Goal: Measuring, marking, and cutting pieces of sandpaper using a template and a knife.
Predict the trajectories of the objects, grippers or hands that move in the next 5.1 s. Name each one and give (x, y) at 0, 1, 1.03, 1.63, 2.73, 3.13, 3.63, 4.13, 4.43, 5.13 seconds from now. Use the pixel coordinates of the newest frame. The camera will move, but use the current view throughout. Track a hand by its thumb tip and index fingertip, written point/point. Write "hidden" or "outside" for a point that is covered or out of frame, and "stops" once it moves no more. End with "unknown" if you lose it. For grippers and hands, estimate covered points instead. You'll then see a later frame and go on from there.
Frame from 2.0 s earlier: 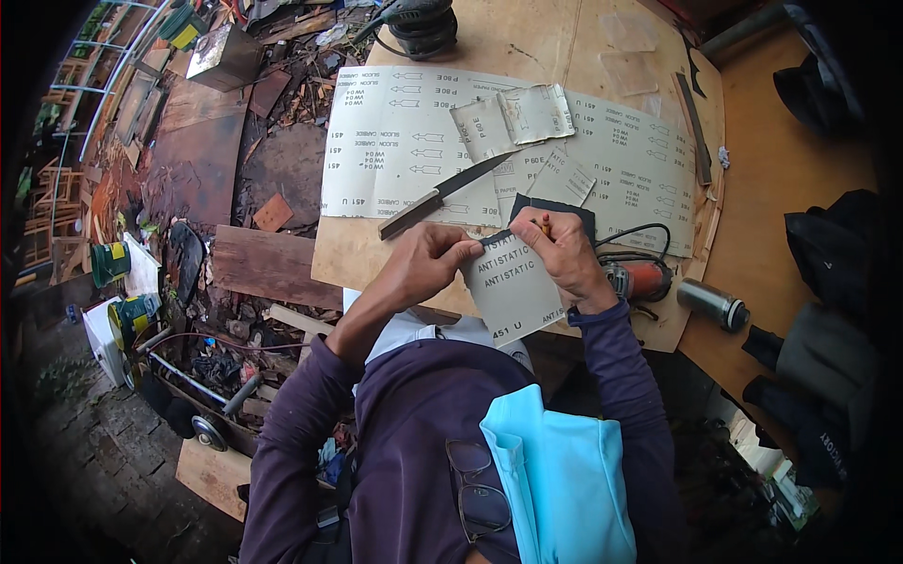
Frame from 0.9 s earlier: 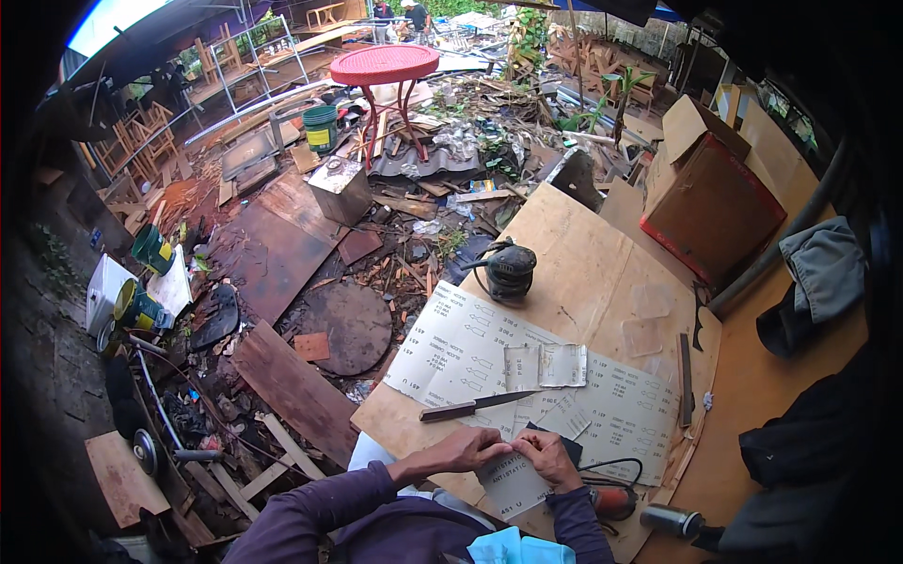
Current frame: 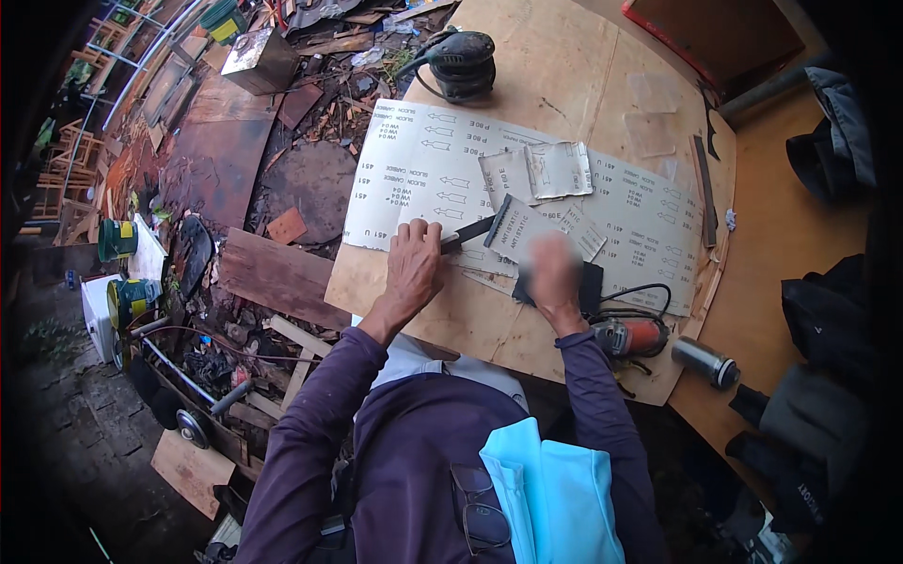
kitchen knife with dark handle: (466, 234) (406, 316) (406, 316) (411, 294) (410, 285) (410, 279) (419, 276) (412, 260) (415, 279) (421, 266)
sandpaper square printed ANTISTATIC: (522, 233) (510, 230) (511, 231) (506, 234) (488, 223) (489, 221) (493, 230) (493, 220) (506, 240) (505, 235)
thin dark sandpaper strip: (498, 220) (461, 216) (460, 217) (455, 216) (457, 219) (457, 215) (458, 222) (454, 210) (465, 228) (464, 221)
left hand: (440, 260)/(439, 235) (396, 352)/(387, 332) (397, 351)/(388, 331) (406, 325)/(399, 306) (408, 316)/(402, 296) (408, 309)/(400, 290) (416, 306)/(411, 286) (409, 294)/(402, 276) (414, 308)/(404, 292) (419, 294)/(410, 279)
right hand: (537, 255)/(533, 244) (460, 217)/(470, 227) (456, 217)/(467, 225) (458, 224)/(469, 187) (453, 240)/(464, 201) (451, 238)/(465, 198) (457, 245)/(467, 203) (455, 238)/(466, 192) (459, 250)/(472, 208) (458, 248)/(469, 206)

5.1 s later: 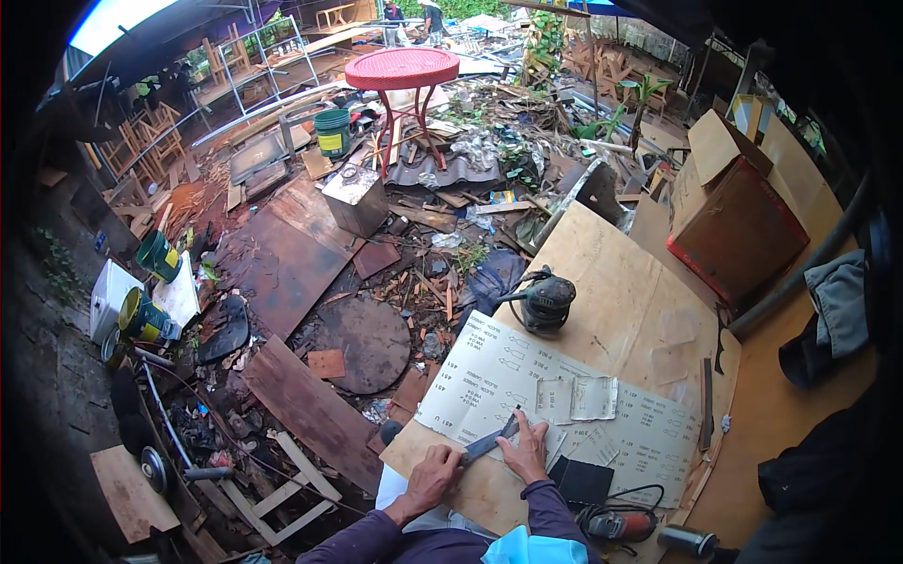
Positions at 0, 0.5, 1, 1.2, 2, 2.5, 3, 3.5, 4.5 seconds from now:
kitchen knife with dark handle: (473, 451) (469, 443) (475, 440) (471, 439) (467, 435) (469, 434) (467, 432) (470, 427) (471, 420)
left hand: (461, 471)/(457, 459) (450, 469)/(452, 454) (456, 462)/(461, 446) (449, 463)/(453, 446) (442, 458)/(448, 441) (444, 457)/(450, 439) (440, 455)/(446, 437) (448, 450)/(454, 432) (446, 441)/(451, 424)
right hand: (499, 443)/(518, 412) (502, 436)/(520, 409) (503, 440)/(524, 408) (503, 441)/(522, 408) (504, 438)/(524, 405) (504, 436)/(533, 402) (503, 439)/(522, 407) stops

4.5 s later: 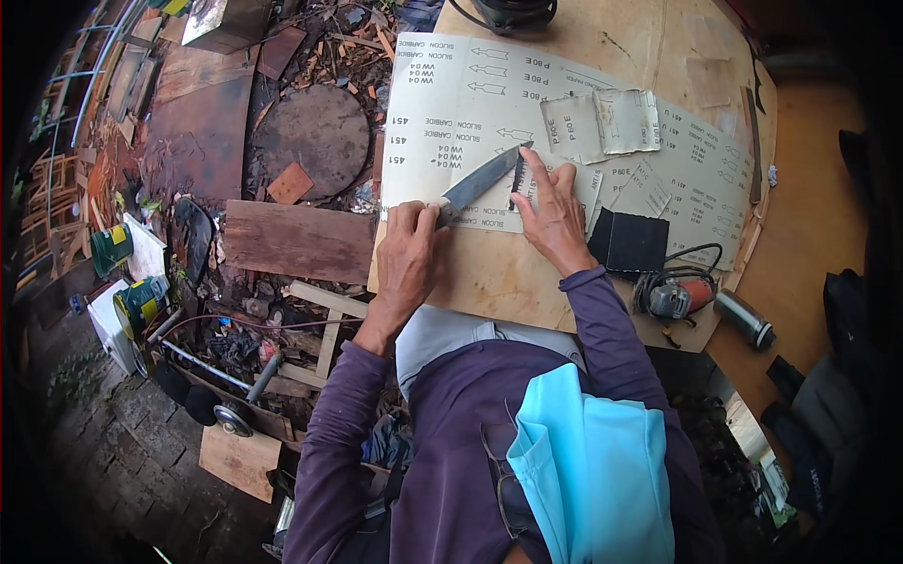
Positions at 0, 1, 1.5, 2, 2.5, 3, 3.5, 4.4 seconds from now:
kitchen knife with dark handle: (460, 197) (508, 160) (489, 213) stops
sandpaper square printed ANTISTATIC: (567, 186) (576, 210) (725, 293) (615, 332) (629, 304) (652, 190) (687, 203) hidden
sandpaper square with black face and lined back: (631, 241) (631, 241) (623, 234) (596, 233) (591, 197) (619, 193) (642, 211) (653, 231)
short yellow pencil: hidden (617, 230) hidden hidden hidden hidden (666, 248) (664, 239)
left hand: (440, 231)/(435, 207) (508, 200)/(504, 164) (607, 259)/(640, 215) (583, 236)/(584, 207) (597, 224)/(590, 209) (606, 200)/(592, 165) (619, 215)/(613, 205) (619, 224)/(619, 206)
right hand: (518, 198)/(530, 150) (618, 222)/(621, 211) (709, 321)/(711, 310) (610, 354)/(608, 346) (626, 329)/(622, 317) (644, 224)/(636, 229) (653, 230)/(656, 229) (649, 230)/(649, 222)

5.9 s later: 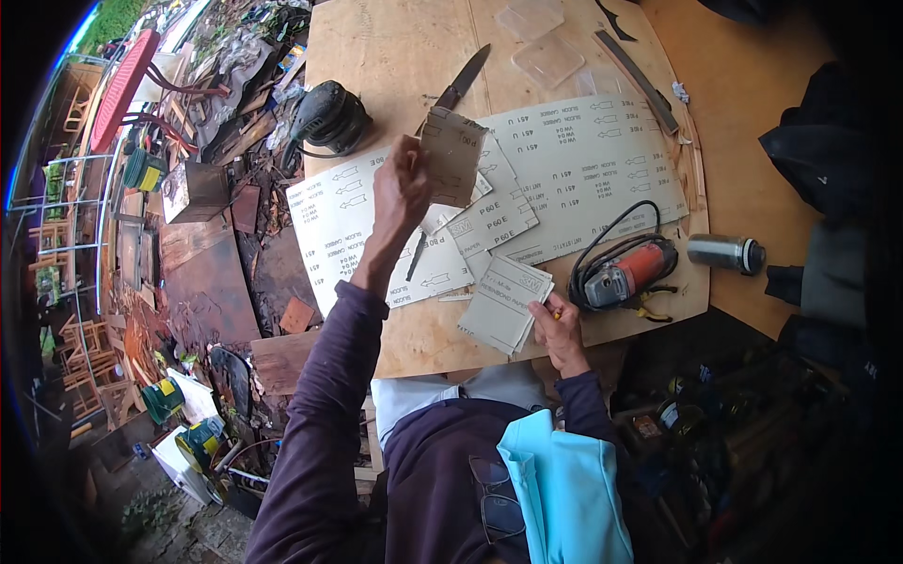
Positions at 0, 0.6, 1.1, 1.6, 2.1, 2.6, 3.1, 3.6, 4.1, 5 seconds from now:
sandpaper square printed ANTISTATIC: hidden hidden hidden hidden hidden hidden (518, 285) (507, 252) stops
sandpaper square with black face and lined back: (504, 303) (498, 282) (486, 288) (486, 288) (473, 306) (494, 295) (465, 289) (488, 300) (490, 304) (490, 294)
worn sandpaper piece with crimped edges: (451, 155) (489, 315) (487, 310) (449, 330) (436, 332) (480, 326) (458, 314) (474, 306) (486, 296) (492, 287)
short yellow pencil: (556, 313) (541, 291) (553, 287) (546, 274) (538, 261) (530, 247) (541, 253) hidden hidden hidden
left hand: (429, 160)/(426, 159) (462, 311)/(457, 293) (462, 304)/(456, 291) (421, 321)/(422, 312) (406, 326)/(405, 310) (460, 314)/(450, 290) (443, 303)/(437, 301) (446, 304)/(440, 289) (490, 308)/(488, 272) (478, 300)/(468, 257)
right hand: (529, 303)/(525, 299) (514, 287)/(513, 286) (536, 278)/(539, 274) (504, 269)/(510, 244) (498, 283)/(507, 259) (508, 261)/(510, 263) (519, 247)/(526, 243) (503, 275)/(509, 284) (505, 274)/(513, 284) (505, 282)/(515, 292)

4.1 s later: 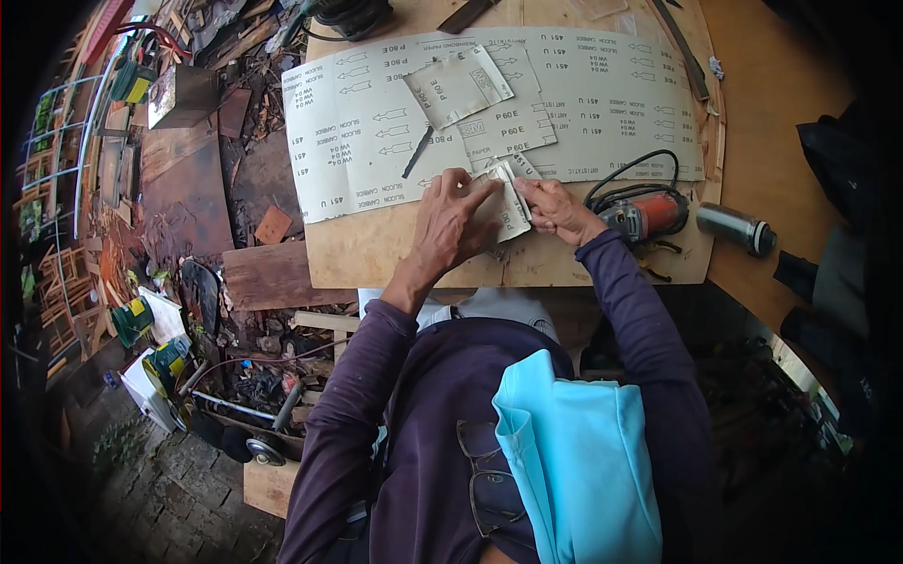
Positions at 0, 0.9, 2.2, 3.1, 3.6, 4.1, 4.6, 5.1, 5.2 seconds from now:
sandpaper square with black face and lined back: (508, 202) (507, 194) (506, 202) (376, 209) (397, 222) (406, 224) (492, 211) (531, 218) (538, 227)
worn sandpaper piece with crimped edges: (488, 211) (494, 205) outside stops
L-shaped sandpaper offcut: (512, 123) (512, 123) (512, 123) (498, 104) (596, 56) outside stops
thin dark sandpaper strip: (418, 152) (418, 152) (418, 152) (418, 152) (418, 152) (418, 152) (418, 152) (431, 138) (434, 136)
short yellow pencil: hidden hidden (549, 206) (601, 147) (633, 110) (593, 53) hidden hidden hidden
left hand: (493, 223)/(498, 182) (480, 213)/(477, 164) (473, 72)/(450, 49) (376, 212)/(368, 205) (397, 227)/(391, 216) (413, 229)/(402, 219) (349, 173)/(321, 162) (417, 168)/(414, 154) (417, 162)/(417, 153)
right hand: (515, 189)/(521, 202) (512, 198)/(521, 211) (532, 205)/(548, 181) (515, 135)/(556, 109) (608, 101)/(605, 102) (580, 55)/(579, 60) (527, 210)/(515, 196) (565, 221)/(558, 202) (564, 231)/(558, 212)

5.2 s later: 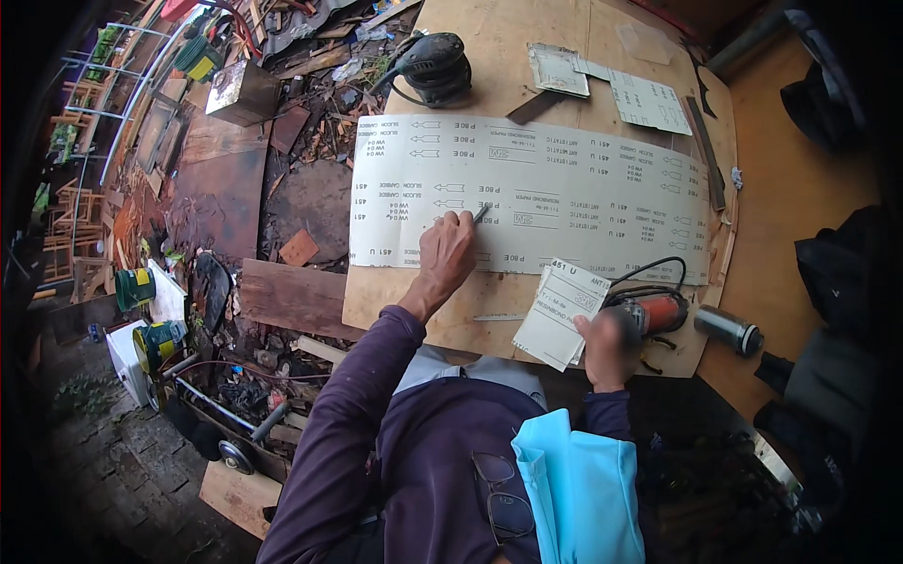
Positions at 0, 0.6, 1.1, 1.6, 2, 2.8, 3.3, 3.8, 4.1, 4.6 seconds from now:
sandpaper square with black face and lined back: (560, 316) (539, 296) (542, 299) (539, 308) (514, 311) (399, 221) (388, 220) stops
thin dark sandpaper strip: (481, 214) (573, 137) stops
short yellow pencil: hidden hidden hidden hidden hidden hidden (416, 236) (419, 244) (418, 247) (424, 215)
left hand: (461, 234)/(463, 226) (519, 302)/(512, 288) (501, 323)/(491, 324) (503, 334)/(493, 337) (481, 333)/(474, 340) (373, 245)/(372, 248) (361, 239)/(358, 237) (361, 246)/(357, 235) (363, 237)/(355, 218) (370, 234)/(360, 205)
right hand: (576, 319)/(574, 302) (560, 290)/(553, 277) (560, 295)/(554, 286) (554, 301)/(552, 295) (571, 314)/(598, 298) (422, 228)/(426, 229) (407, 249)/(404, 191) (412, 254)/(412, 204) (410, 255)/(412, 209) (416, 222)/(412, 174)

